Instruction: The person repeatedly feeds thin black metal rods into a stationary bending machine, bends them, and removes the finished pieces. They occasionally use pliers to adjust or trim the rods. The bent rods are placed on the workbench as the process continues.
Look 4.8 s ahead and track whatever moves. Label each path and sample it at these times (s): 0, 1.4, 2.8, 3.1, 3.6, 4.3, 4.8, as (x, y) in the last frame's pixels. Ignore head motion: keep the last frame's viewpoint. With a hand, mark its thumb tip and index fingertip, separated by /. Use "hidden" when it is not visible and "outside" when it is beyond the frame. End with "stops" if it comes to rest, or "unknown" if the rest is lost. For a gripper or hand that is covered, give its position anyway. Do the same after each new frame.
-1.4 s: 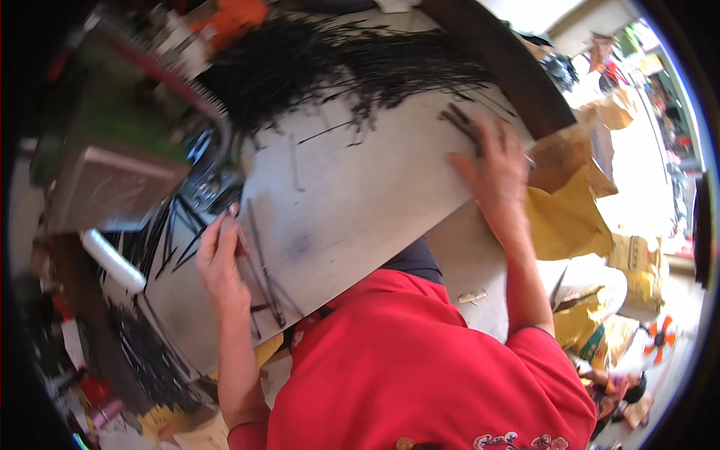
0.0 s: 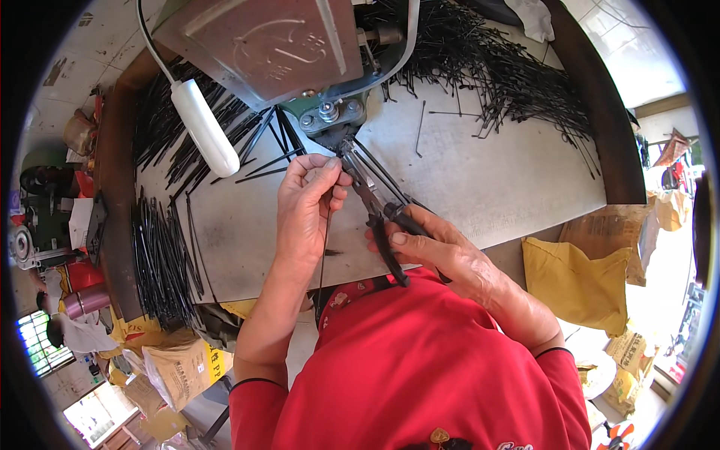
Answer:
black-handled pliers: (382, 214) (396, 218) (552, 176) stops
thin black rod with tip: (326, 231) (335, 237) (343, 221) (353, 201) (337, 209) (328, 199) (324, 202)
hinged black rod assembly: (385, 180) (385, 180) (385, 180) (385, 180) (349, 197) (346, 189) (342, 192)
left hand: (334, 162)/(326, 162) (343, 166)/(334, 168) (340, 165)/(345, 162) (343, 163)/(353, 135) (332, 162)/(335, 155) (334, 138)/(328, 141) (333, 142)/(323, 145)
right hand: (397, 232)/(381, 233) (403, 253)/(405, 204) (454, 220)/(456, 200) (358, 212)/(354, 205) (391, 169)/(384, 146) (367, 144)/(354, 134) (370, 134)/(349, 131)

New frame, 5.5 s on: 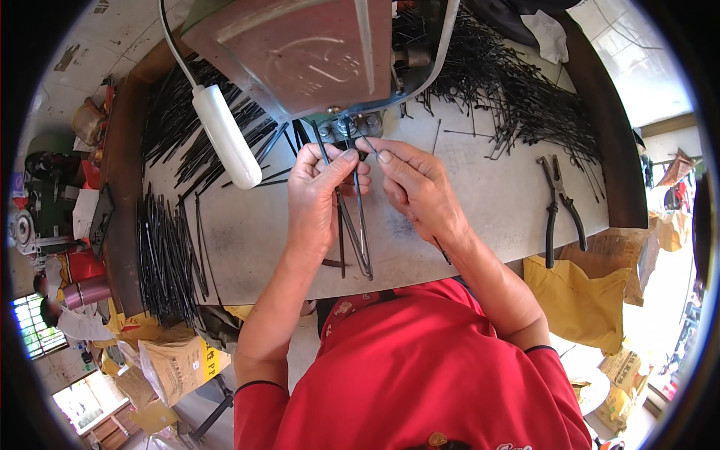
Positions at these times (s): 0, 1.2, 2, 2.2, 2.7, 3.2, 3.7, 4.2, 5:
thin black rod with tip: (340, 216) (346, 212) (355, 206) (353, 206) (347, 219) (218, 267) hidden hidden hidden
hinged black rod assembly: (360, 205) (366, 200) (373, 192) (374, 194) (374, 209) (231, 252) (200, 260) hidden hidden
thin hooked wire: (436, 136) (436, 136) (436, 136) (436, 136) (436, 136) (434, 146) (432, 155) (382, 163) (368, 131)
short black channel rod: hidden hidden hidden hidden hidden hidden (274, 169) (332, 164) (332, 139)
left hand: (352, 151)/(340, 156) (352, 146)/(338, 152) (355, 145)/(340, 154) (358, 144)/(342, 150) (351, 146)/(334, 156) (222, 222)/(213, 221) (286, 169)/(285, 163) (327, 173)/(328, 161) (338, 136)/(338, 122)
right hand: (384, 154)/(363, 147) (378, 155)/(358, 148) (381, 156)/(363, 149) (378, 156)/(359, 152) (378, 159)/(357, 153) (410, 158)/(419, 151) (449, 157)/(453, 155) (394, 177)/(384, 156) (376, 142)/(381, 139)

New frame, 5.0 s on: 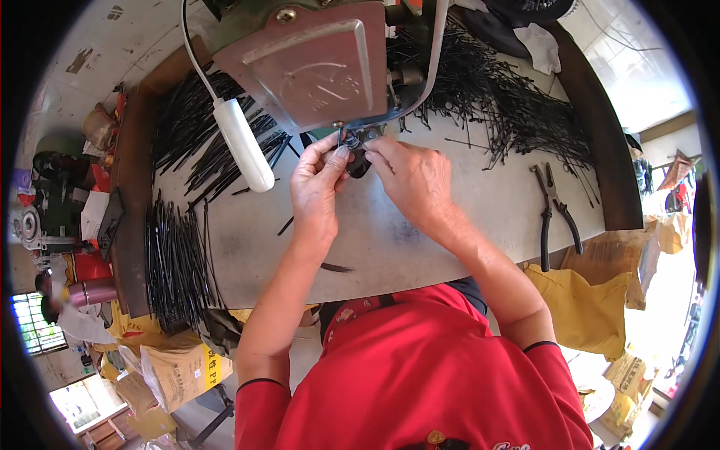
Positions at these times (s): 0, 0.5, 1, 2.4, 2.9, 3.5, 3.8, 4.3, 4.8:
thin hooked wire: (369, 144) (366, 141) (364, 142) (366, 155) (389, 187) (388, 193) (359, 154) (359, 154) hidden
short black channel rod: (336, 152) (337, 152) (339, 152) (356, 151) (386, 194) (408, 210) (371, 171) stops
long black channel rod: hidden hidden hidden hidden hidden hidden (323, 208) (337, 206) (339, 202)
left hand: (342, 149)/(343, 136) (337, 152)/(339, 137) (339, 150)/(343, 136) (348, 151)/(348, 149) (328, 173)/(329, 165) (268, 141)/(270, 129) (336, 151)/(333, 137) (340, 153)/(341, 139) (341, 152)/(340, 137)
right hand: (377, 155)/(382, 152) (372, 158)/(373, 146) (371, 160)/(373, 148) (376, 163)/(374, 154) (405, 182)/(402, 164) (391, 200)/(392, 200) (363, 152)/(355, 157) stops

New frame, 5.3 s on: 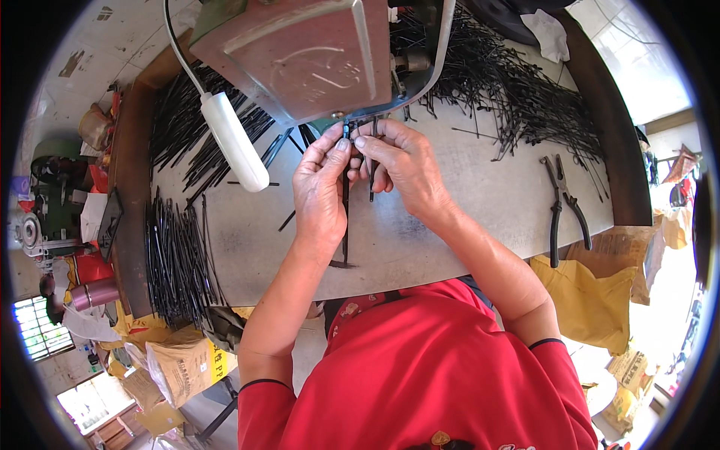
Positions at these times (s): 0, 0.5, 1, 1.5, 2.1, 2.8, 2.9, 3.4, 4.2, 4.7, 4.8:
short black channel rod: (374, 160) (375, 161) (372, 160) (372, 159) (382, 159) (353, 165) (358, 160) (387, 120) (394, 126) stops
long black channel rod: (345, 196) (346, 199) (342, 204) (344, 203) (315, 201) (349, 197) (350, 188) (330, 136) (320, 142) stops
left hand: (344, 145)/(342, 130) (345, 145)/(345, 130) (343, 144)/(341, 130) (343, 143)/(342, 128) (334, 138)/(334, 130) (355, 197)/(346, 177) (355, 198)/(350, 177) (305, 143)/(287, 143) (309, 144)/(301, 148) (312, 144)/(310, 147) (312, 144)/(309, 146)
right hand: (366, 140)/(360, 145) (362, 138)/(365, 151) (363, 137)/(360, 147) (363, 137)/(357, 143) (362, 135)/(362, 142) (349, 163)/(349, 155) (353, 163)/(353, 158) (401, 112)/(392, 118) (410, 118)/(401, 122) (411, 114)/(400, 117) (412, 113)/(400, 116)

